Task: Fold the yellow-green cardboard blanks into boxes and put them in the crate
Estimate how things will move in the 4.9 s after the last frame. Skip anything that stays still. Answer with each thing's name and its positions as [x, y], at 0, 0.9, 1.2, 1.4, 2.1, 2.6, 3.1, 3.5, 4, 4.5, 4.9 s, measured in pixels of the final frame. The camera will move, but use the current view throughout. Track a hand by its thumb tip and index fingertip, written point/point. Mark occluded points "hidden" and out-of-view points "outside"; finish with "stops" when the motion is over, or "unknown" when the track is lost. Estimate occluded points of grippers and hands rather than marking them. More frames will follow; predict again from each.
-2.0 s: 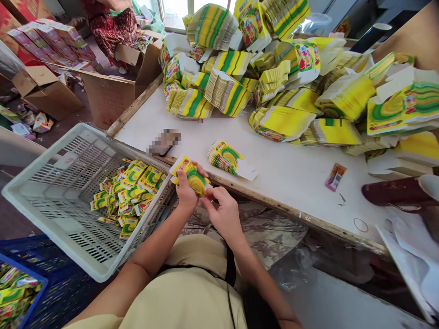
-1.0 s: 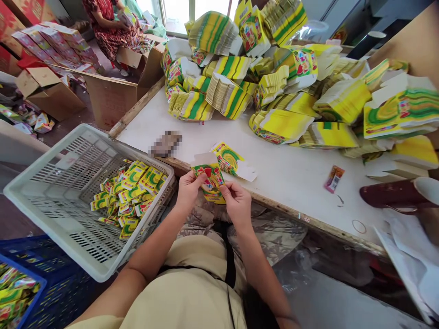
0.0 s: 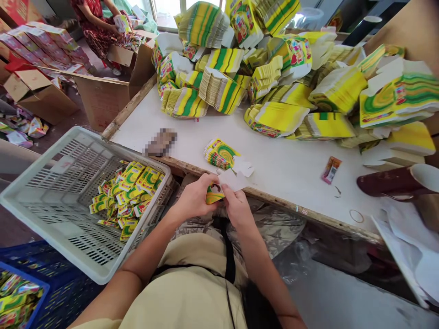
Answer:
yellow-green cardboard box blank: [215, 191] [211, 187] [182, 183] hidden hidden hidden hidden hidden hidden hidden hidden
yellow-green cardboard box blank: [224, 154] [224, 154] [224, 154] [224, 154] [209, 163] [199, 174] [199, 172] [206, 182] [217, 191] [218, 185] [211, 185]
left hand: [217, 203]/[220, 182] [210, 197]/[214, 171] [183, 197]/[181, 176] [160, 184]/[151, 166] [212, 179]/[213, 167] [194, 171]/[207, 167] [184, 174]/[195, 164] [197, 190]/[195, 154] [214, 202]/[220, 178] [209, 196]/[212, 173] [208, 195]/[209, 177]
right hand: [223, 184]/[216, 175] [215, 196]/[213, 189] [214, 181]/[223, 166] [228, 166]/[234, 160] [216, 177]/[223, 176] [202, 194]/[208, 188] [208, 188]/[208, 188] [231, 184]/[223, 188] [217, 186]/[209, 176] [222, 188]/[223, 170] [215, 193]/[209, 183]

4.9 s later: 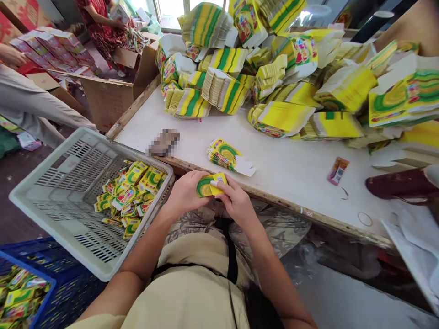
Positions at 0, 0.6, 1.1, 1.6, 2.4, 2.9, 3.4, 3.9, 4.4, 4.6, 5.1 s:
yellow-green cardboard box blank: [228, 155] [228, 155] [227, 154] [187, 181] [188, 180] [215, 178] [218, 201] [211, 195] [206, 192] [210, 195] [117, 166]
left hand: [209, 195]/[211, 177] [206, 195]/[206, 175] [164, 179]/[157, 165] [191, 176]/[204, 168] [182, 179]/[192, 168] [187, 179]/[181, 156] [224, 213]/[222, 179] [214, 210]/[216, 180] [211, 203]/[207, 182] [212, 206]/[210, 186] [138, 172]/[122, 160]
right hand: [217, 193]/[210, 183] [206, 195]/[217, 166] [230, 163]/[235, 161] [198, 190]/[204, 193] [198, 191]/[200, 193] [234, 182]/[227, 181] [224, 187]/[221, 171] [213, 199]/[208, 184] [214, 195]/[207, 189] [213, 200]/[210, 195] [230, 163]/[238, 153]

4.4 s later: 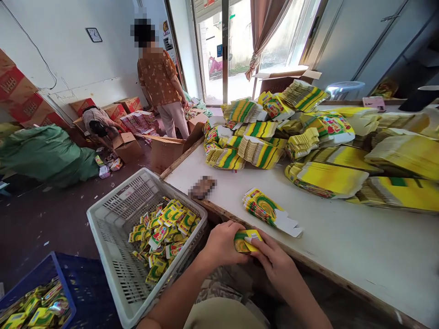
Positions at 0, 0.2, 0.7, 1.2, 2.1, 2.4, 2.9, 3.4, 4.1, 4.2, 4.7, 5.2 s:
yellow-green cardboard box blank: [248, 241] [252, 245] [173, 200] hidden hidden hidden hidden hidden hidden hidden hidden hidden
yellow-green cardboard box blank: [265, 207] [265, 207] [265, 207] [262, 203] [258, 205] [228, 222] [229, 225] [231, 227] [244, 243] [244, 245] [251, 253] [247, 239]
left hand: [251, 258]/[246, 232] [252, 263]/[249, 237] [183, 208]/[173, 195] [224, 230]/[220, 216] [248, 241]/[241, 217] [217, 211]/[230, 205] [222, 213]/[239, 215] [222, 222]/[233, 216] [251, 269]/[249, 232] [252, 265]/[250, 227] [251, 273]/[257, 243] [243, 253]/[247, 230]
right hand: [255, 250]/[246, 240] [254, 255]/[250, 248] [272, 217]/[281, 208] [274, 218]/[272, 210] [266, 217]/[276, 211] [239, 241]/[242, 231] [238, 246]/[246, 225] [236, 243]/[239, 238] [258, 255]/[253, 245] [265, 248]/[288, 229] [255, 250]/[252, 230] [260, 247]/[256, 230]

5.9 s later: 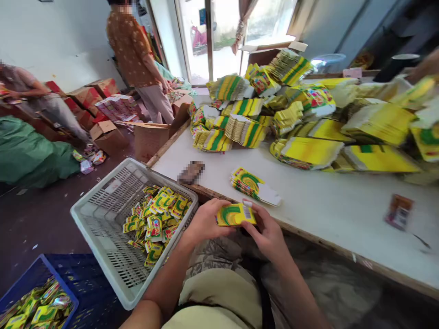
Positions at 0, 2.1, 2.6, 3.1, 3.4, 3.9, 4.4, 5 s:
yellow-green cardboard box blank: [251, 184] [242, 210] [242, 225] [249, 231] [249, 223] [245, 217] hidden hidden
left hand: [235, 229]/[233, 206] [229, 205]/[232, 203] [253, 244]/[244, 209] [255, 251]/[254, 215] [248, 238]/[241, 207] [244, 231]/[240, 208] [190, 201]/[183, 186] [234, 206]/[231, 193]
right hand: [241, 222]/[242, 206] [255, 219]/[256, 218] unknown

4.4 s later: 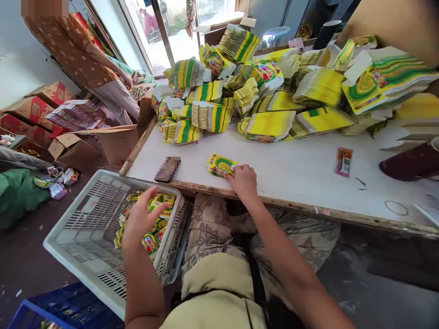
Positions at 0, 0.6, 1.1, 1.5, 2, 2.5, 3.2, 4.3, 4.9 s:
yellow-green cardboard box blank: [224, 166] [212, 174] [194, 198] [191, 195] [207, 187] [203, 191] [224, 207] [216, 202] hidden
left hand: [167, 204]/[159, 189] [209, 197]/[207, 184] [171, 197]/[189, 189] [162, 198]/[190, 187] [200, 188]/[203, 183] [198, 188]/[195, 184] [224, 213]/[219, 187] [213, 212]/[213, 193] [157, 200]/[145, 190]
right hand: [227, 173]/[232, 169] [221, 188]/[223, 183] [197, 219]/[207, 197] [190, 225]/[198, 211] [213, 202]/[212, 198] [218, 200]/[215, 198] [222, 197]/[219, 191] [219, 212]/[218, 205] [229, 173]/[231, 164]

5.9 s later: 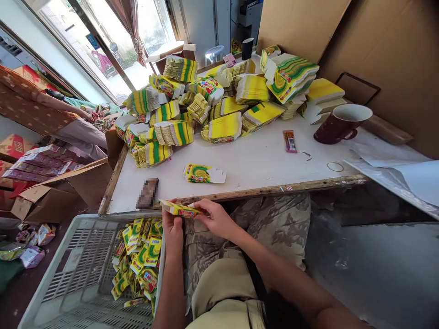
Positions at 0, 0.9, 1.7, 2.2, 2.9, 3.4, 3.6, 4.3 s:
yellow-green cardboard box blank: [182, 209] [187, 222] [193, 219] [192, 215] hidden hidden hidden hidden
yellow-green cardboard box blank: [202, 174] [202, 174] [202, 174] [202, 174] [199, 174] [183, 194] [177, 210] [175, 213]
left hand: [177, 212]/[178, 204] [200, 237]/[191, 211] [204, 231]/[192, 210] [199, 225]/[190, 209] [155, 228]/[135, 214] [184, 210]/[181, 193] [168, 208]/[175, 194] [160, 211]/[175, 201]
right hand: [193, 218]/[188, 213] [197, 222]/[190, 227] [195, 227]/[186, 206] [200, 221]/[191, 216] [206, 183]/[206, 173] [201, 199]/[195, 188] [192, 219]/[192, 207] [184, 232]/[189, 213]

